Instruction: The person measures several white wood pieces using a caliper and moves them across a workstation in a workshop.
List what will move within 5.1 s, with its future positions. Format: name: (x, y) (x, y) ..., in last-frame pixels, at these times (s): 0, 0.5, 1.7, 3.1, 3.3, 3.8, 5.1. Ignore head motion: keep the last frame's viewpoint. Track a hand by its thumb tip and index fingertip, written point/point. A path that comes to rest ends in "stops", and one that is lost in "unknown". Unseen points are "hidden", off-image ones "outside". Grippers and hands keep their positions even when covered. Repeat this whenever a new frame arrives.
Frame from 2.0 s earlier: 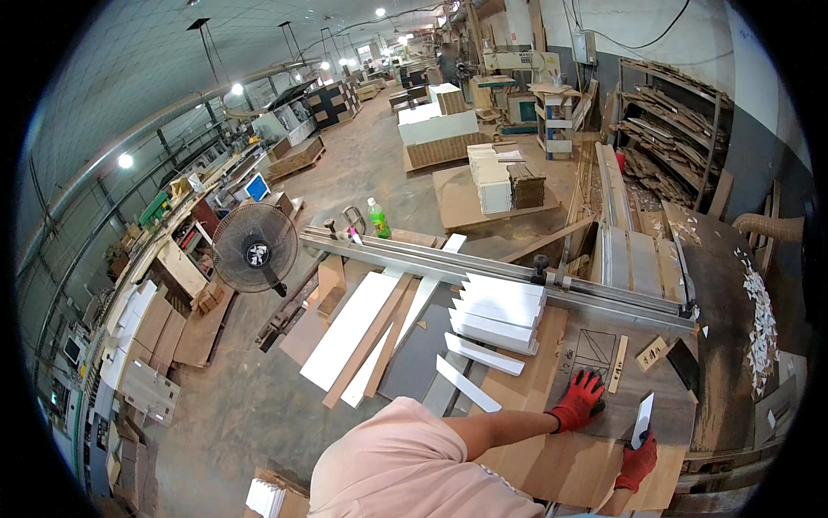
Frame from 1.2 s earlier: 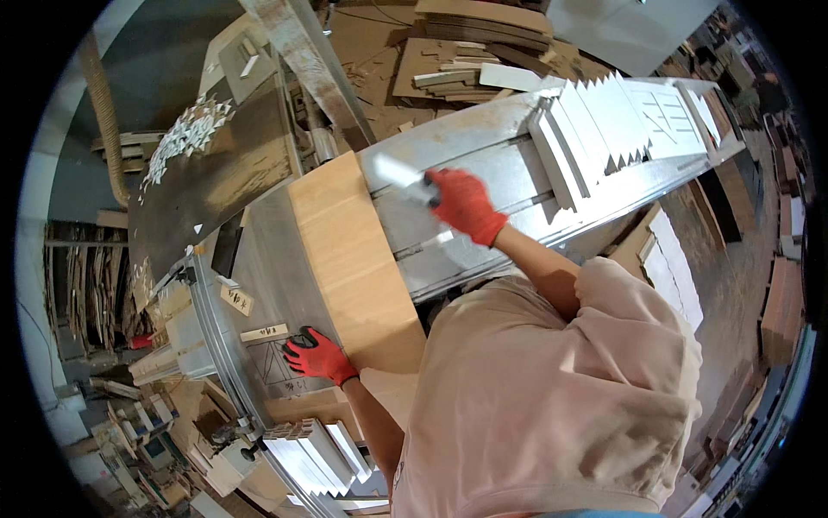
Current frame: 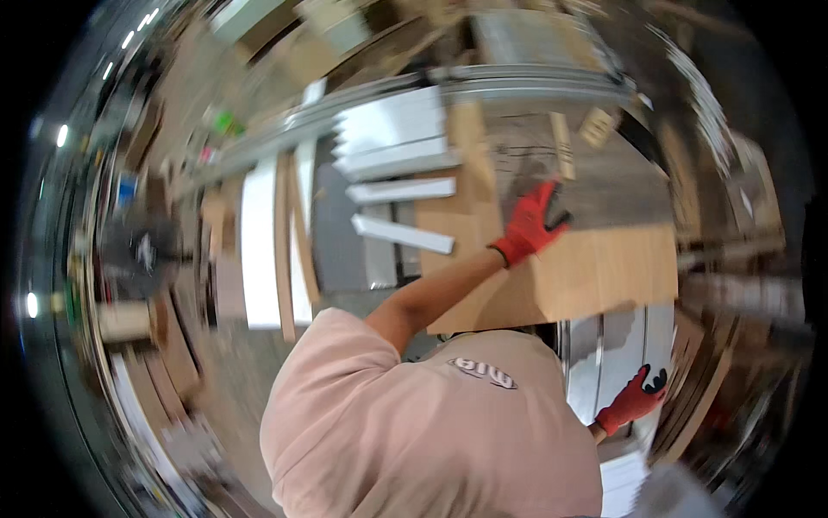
white mitred wood strips: (402, 234) (366, 231) (372, 216) (614, 188) (623, 176) (634, 178) (629, 173)
sliding saw table with fence and jig board: (498, 168) (498, 168) (498, 168) (498, 168) (498, 168) (498, 168) (473, 173)
left hand: (561, 218)/(547, 178) (408, 286)/(378, 265) (356, 248)/(295, 222) (592, 221)/(596, 188) (612, 188)/(620, 175) (618, 168)/(624, 160) (531, 75)/(512, 70)
right hand: (647, 361)/(662, 364) (393, 248)/(391, 229) (398, 233)/(396, 218) (614, 215)/(627, 192) (621, 194)/(630, 173) (659, 192)/(670, 193) (624, 174)/(626, 170)

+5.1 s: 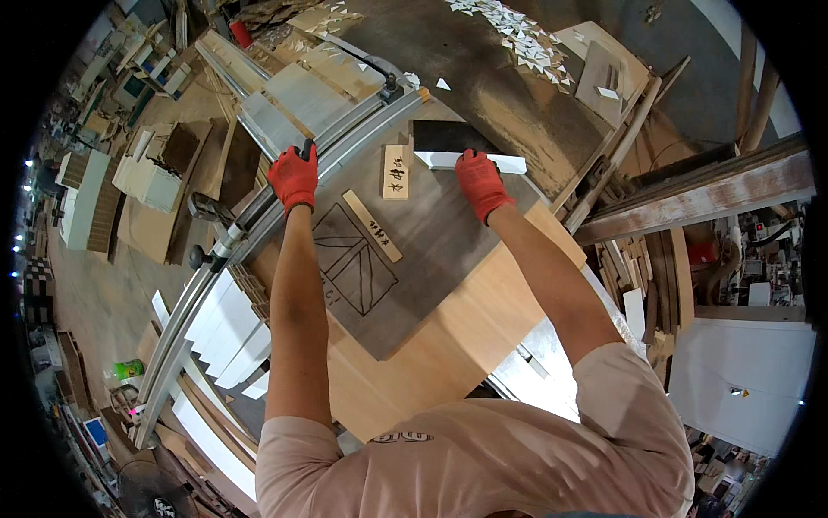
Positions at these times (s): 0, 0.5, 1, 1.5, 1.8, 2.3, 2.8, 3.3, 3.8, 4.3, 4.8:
white mitred wood strips: (471, 162) (467, 158) (459, 149) (453, 137) (451, 131) (448, 124) (445, 118) (454, 113) stops
sliding saw table with fence and jig board: (323, 295) (319, 280) (318, 272) (328, 260) (334, 253) (335, 248) (337, 241) (343, 238) (348, 247) (319, 223) (325, 222)
left hand: (314, 147)/(295, 155) (308, 145)/(293, 155) (307, 143)/(290, 155) (307, 137)/(291, 149) (308, 132)/(291, 143) (308, 129)/(291, 139) (310, 125)/(294, 135) (318, 123)/(299, 131) (327, 130)/(306, 132) (438, 233)/(395, 211) (451, 248)/(419, 225)
right hand: (466, 169)/(466, 161) (453, 164)/(453, 157) (446, 156)/(446, 154) (440, 147)/(438, 145) (441, 140)/(438, 138) (442, 133)/(440, 133) (441, 127)/(437, 125) (446, 121)/(444, 121) (456, 123)/(455, 116) (477, 118)/(495, 86) (476, 124)/(472, 99)

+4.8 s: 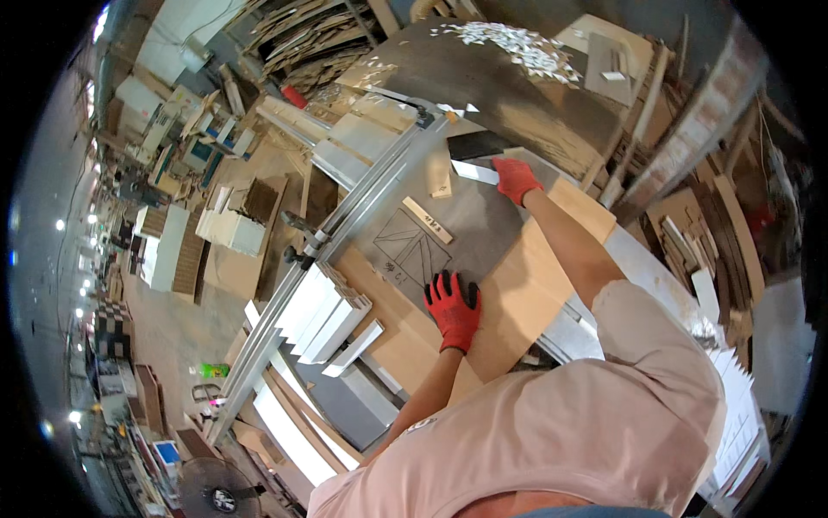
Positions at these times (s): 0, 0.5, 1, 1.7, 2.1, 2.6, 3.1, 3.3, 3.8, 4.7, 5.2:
white mitred wood strips: (480, 172) (574, 236) (616, 290) (610, 283) hidden hidden hidden hidden hidden hidden hidden
white mitred wood strips: (353, 348) (353, 348) (353, 348) (353, 348) (353, 348) (297, 279) (289, 300) (302, 309) stops
sliding saw table with fence and jig board: (388, 271) (327, 211) stops
left hand: (476, 289)/(454, 274) (413, 239)/(396, 230) (392, 221)/(374, 212) (396, 224)/(381, 210) (407, 251)/(384, 232) (356, 327)/(331, 326) (311, 332)/(289, 339) (295, 321)/(278, 319) (298, 324)/(283, 320) (298, 320)/(275, 314) (302, 320)/(275, 314)
right hand: (497, 184)/(494, 162) (567, 268)/(583, 254) (596, 305)/(610, 304) (588, 279)/(600, 279) (449, 229)/(450, 211) (309, 287)/(292, 279) (305, 308)/(295, 295) (311, 321)/(301, 308) (322, 325)/(309, 318) (325, 327)/(314, 312) (325, 327)/(315, 313)

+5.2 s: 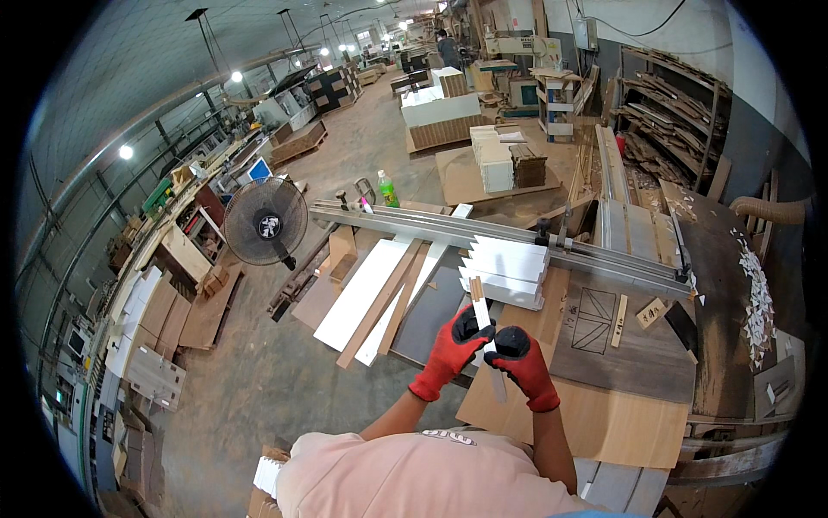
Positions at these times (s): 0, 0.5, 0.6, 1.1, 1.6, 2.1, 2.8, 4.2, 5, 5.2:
white mitred wood strips: (486, 337) (490, 335) (490, 336) (488, 339) (480, 346) (477, 342) (483, 345) (500, 349) (530, 316) (533, 325)
single white mitred wood strip: hidden hidden hidden hidden (493, 336) (525, 344) stops
left hand: (488, 336)/(482, 306) (490, 337)/(483, 309) (490, 338)/(484, 309) (489, 337)/(483, 308) (477, 335)/(474, 311) (478, 332)/(448, 291) (481, 330)/(466, 294) (505, 341)/(498, 299) (571, 441)/(601, 235) (578, 437)/(615, 249)
right hand: (489, 360)/(499, 347) (498, 363)/(500, 343) (499, 364)/(502, 342) (498, 366)/(500, 346) (509, 355)/(506, 339) (523, 363)/(532, 350) (498, 394)/(495, 357) (507, 395)/(515, 379) (533, 387)/(539, 361) (532, 387)/(538, 361)

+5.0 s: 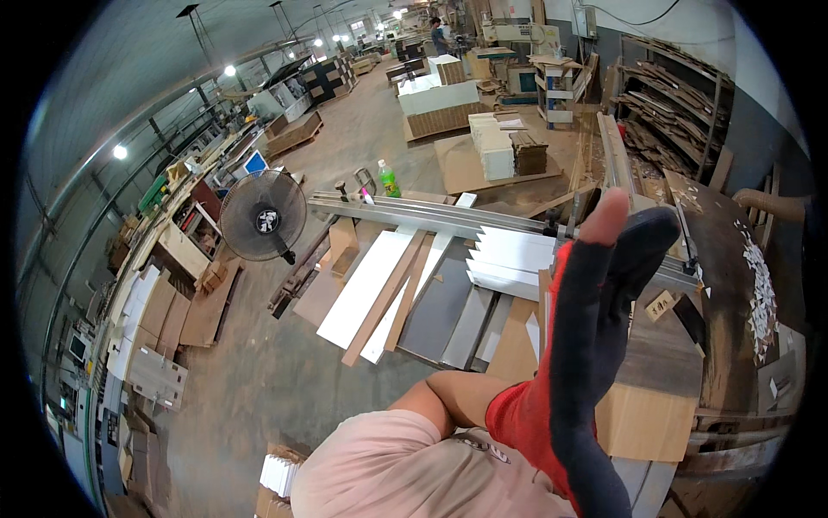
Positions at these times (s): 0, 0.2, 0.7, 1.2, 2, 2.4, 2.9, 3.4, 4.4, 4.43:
white mitred wood strips: (545, 311) (548, 320) (538, 326) (545, 292) (639, 339) (667, 354) (689, 344) (689, 343) stops
sliding saw table with fence and jig board: (530, 311) (530, 311) (530, 311) (530, 311) (530, 311) (530, 311) (530, 311) (530, 311) (605, 286) (601, 288)
left hand: (617, 455)/(650, 238) (623, 450)/(664, 254) (631, 425)/(681, 263) (631, 405)/(685, 365) (666, 329)/(677, 283) (638, 370)/(651, 355) (677, 342)/(685, 334) (677, 342)/(683, 332) (632, 244)/(627, 228) (628, 241)/(621, 226)
right hand: (549, 384)/(553, 357) (547, 384)/(552, 357) (542, 383)/(546, 357) (541, 387)/(552, 373) (573, 385)/(582, 367) (662, 389)/(680, 371) (693, 372)/(710, 356) (705, 363)/(715, 363) (682, 341)/(685, 339) (682, 342)/(685, 339)

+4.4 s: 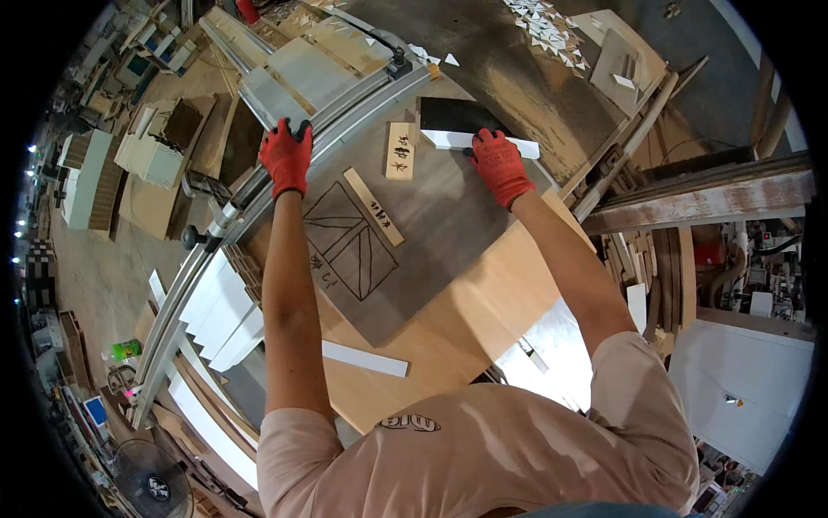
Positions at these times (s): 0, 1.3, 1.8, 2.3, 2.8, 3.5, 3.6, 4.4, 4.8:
sliding saw table with fence and jig board: (320, 269) (313, 261) (316, 262) (316, 261) (316, 263) (318, 265) (318, 264) (337, 263) (343, 262)
left hand: (307, 126)/(285, 120) (305, 125)/(290, 132) (305, 127)/(289, 130) (304, 128)/(287, 129) (305, 129)/(288, 131) (305, 131)/(288, 132) (305, 131)/(287, 133) (336, 130)/(310, 126) (343, 134)/(316, 129)
right hand: (478, 150)/(479, 143) (471, 147)/(469, 135) (472, 147)/(473, 142) (471, 148)/(470, 140) (470, 152)/(471, 146) (474, 154)/(473, 145) (473, 153)/(473, 145) (487, 144)/(493, 135) (493, 147)/(497, 134)

